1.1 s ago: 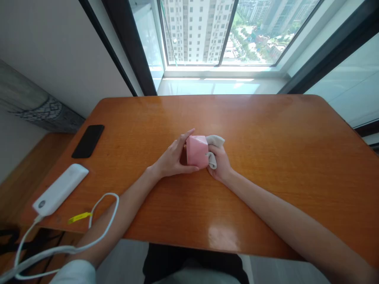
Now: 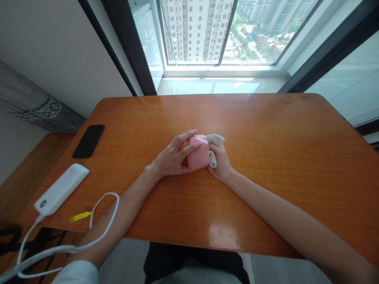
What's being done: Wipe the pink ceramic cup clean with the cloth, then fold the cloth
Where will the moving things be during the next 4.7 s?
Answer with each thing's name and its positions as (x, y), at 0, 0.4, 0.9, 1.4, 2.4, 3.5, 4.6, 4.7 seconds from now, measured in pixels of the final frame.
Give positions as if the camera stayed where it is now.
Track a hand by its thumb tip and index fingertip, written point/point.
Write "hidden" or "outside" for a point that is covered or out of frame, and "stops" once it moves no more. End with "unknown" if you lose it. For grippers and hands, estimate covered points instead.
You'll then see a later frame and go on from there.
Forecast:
left hand: (197, 168)/(202, 144) (200, 173)/(192, 129) (200, 174)/(198, 135) (197, 170)/(202, 145) (201, 174)/(198, 135) (201, 179)/(196, 135) (202, 174)/(197, 134) (201, 169)/(194, 132)

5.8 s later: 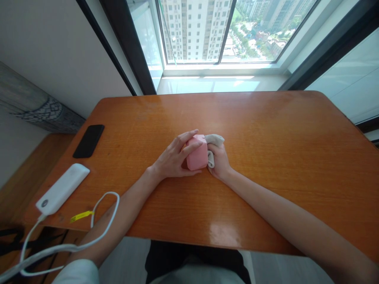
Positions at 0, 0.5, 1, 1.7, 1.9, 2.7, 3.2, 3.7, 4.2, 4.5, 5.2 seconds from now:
pink ceramic cup: (197, 153) (193, 153) (196, 158) (195, 157) (193, 157) (191, 159) (191, 160) (192, 161) stops
light grey cloth: (213, 144) (211, 147) stops
left hand: (200, 174)/(202, 144) (198, 170)/(193, 132) (202, 169)/(204, 150) (199, 158)/(198, 142) (194, 150)/(195, 141) (184, 136)/(191, 146) (179, 133)/(190, 150) (178, 133)/(190, 145) (179, 135)/(185, 135) (184, 140)/(186, 138) (181, 151)/(192, 144)
right hand: (202, 146)/(204, 146) (200, 149)/(201, 151) (200, 148)/(201, 150) (199, 150)/(200, 152) (199, 152)/(200, 153) (198, 153)/(198, 156) (197, 154)/(197, 156) (196, 154)/(195, 154) (198, 152)/(196, 154) stops

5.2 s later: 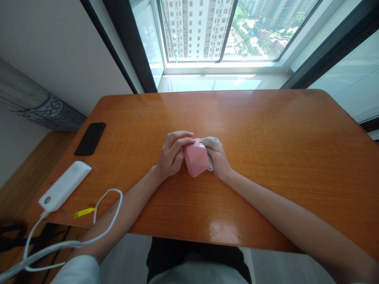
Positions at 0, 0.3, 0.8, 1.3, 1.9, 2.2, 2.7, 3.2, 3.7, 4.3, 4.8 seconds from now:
pink ceramic cup: (196, 158) (198, 160) (199, 159) (196, 159) (191, 160) (191, 159) (192, 159) (195, 152) (197, 151) (204, 149) (203, 150)
light grey cloth: (210, 145) (212, 145) (212, 145) (210, 146) (207, 149) (207, 148) (207, 148) (212, 144) (214, 142) (219, 140) (218, 140)
left hand: (183, 148)/(195, 142) (199, 170)/(209, 158) (201, 162)/(208, 149) (195, 143)/(201, 143) (185, 134)/(194, 144) (184, 131)/(193, 145) (181, 131)/(193, 140) (197, 151)/(196, 130) (198, 156)/(196, 128) (197, 169)/(201, 133) (202, 168)/(200, 131)
right hand: (199, 148)/(199, 151) (200, 147)/(201, 152) (200, 146)/(202, 152) (199, 149)/(203, 155) (198, 152)/(199, 157) (198, 151)/(198, 156) (198, 151)/(198, 156) (201, 147)/(204, 148) (204, 145)/(206, 146) (206, 140)/(209, 142) (205, 140)/(209, 143)

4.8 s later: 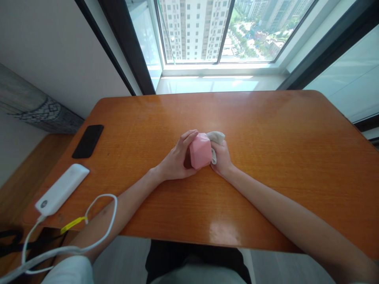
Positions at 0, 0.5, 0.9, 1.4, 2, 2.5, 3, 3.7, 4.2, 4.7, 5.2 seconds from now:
left hand: (200, 169)/(197, 133) (202, 167)/(192, 128) (199, 168)/(196, 134) (202, 169)/(193, 128) (203, 173)/(196, 129) (203, 176)/(192, 127) (203, 170)/(194, 129) (203, 172)/(194, 129) (202, 169)/(196, 133) (203, 179)/(193, 128) (203, 176)/(195, 132)

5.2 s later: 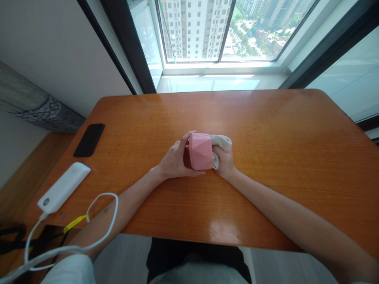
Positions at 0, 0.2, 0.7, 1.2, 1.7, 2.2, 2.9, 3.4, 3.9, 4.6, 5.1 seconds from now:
left hand: (204, 175)/(197, 130) (204, 177)/(196, 128) (204, 177)/(196, 131) (202, 167)/(198, 136) (204, 179)/(195, 130) (203, 177)/(195, 129) (203, 178)/(195, 128) (204, 178)/(198, 134) (204, 171)/(201, 139) (204, 171)/(200, 138) (201, 185)/(196, 131)
right hand: (208, 146)/(209, 151) (209, 145)/(210, 150) (208, 147)/(210, 152) (209, 145)/(208, 147) (209, 145)/(211, 152) (207, 148)/(210, 154) (208, 148)/(210, 154) (208, 146)/(208, 151) (209, 144)/(211, 153) (209, 146)/(211, 154) (207, 151)/(210, 159)

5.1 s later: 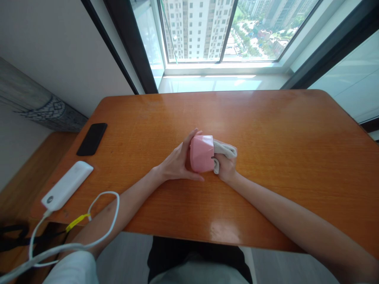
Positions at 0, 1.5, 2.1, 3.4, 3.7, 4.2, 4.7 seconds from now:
left hand: (203, 184)/(197, 130) (205, 174)/(197, 135) (206, 178)/(196, 132) (204, 182)/(197, 134) (204, 176)/(200, 138) (205, 174)/(200, 136) (203, 181)/(197, 130)

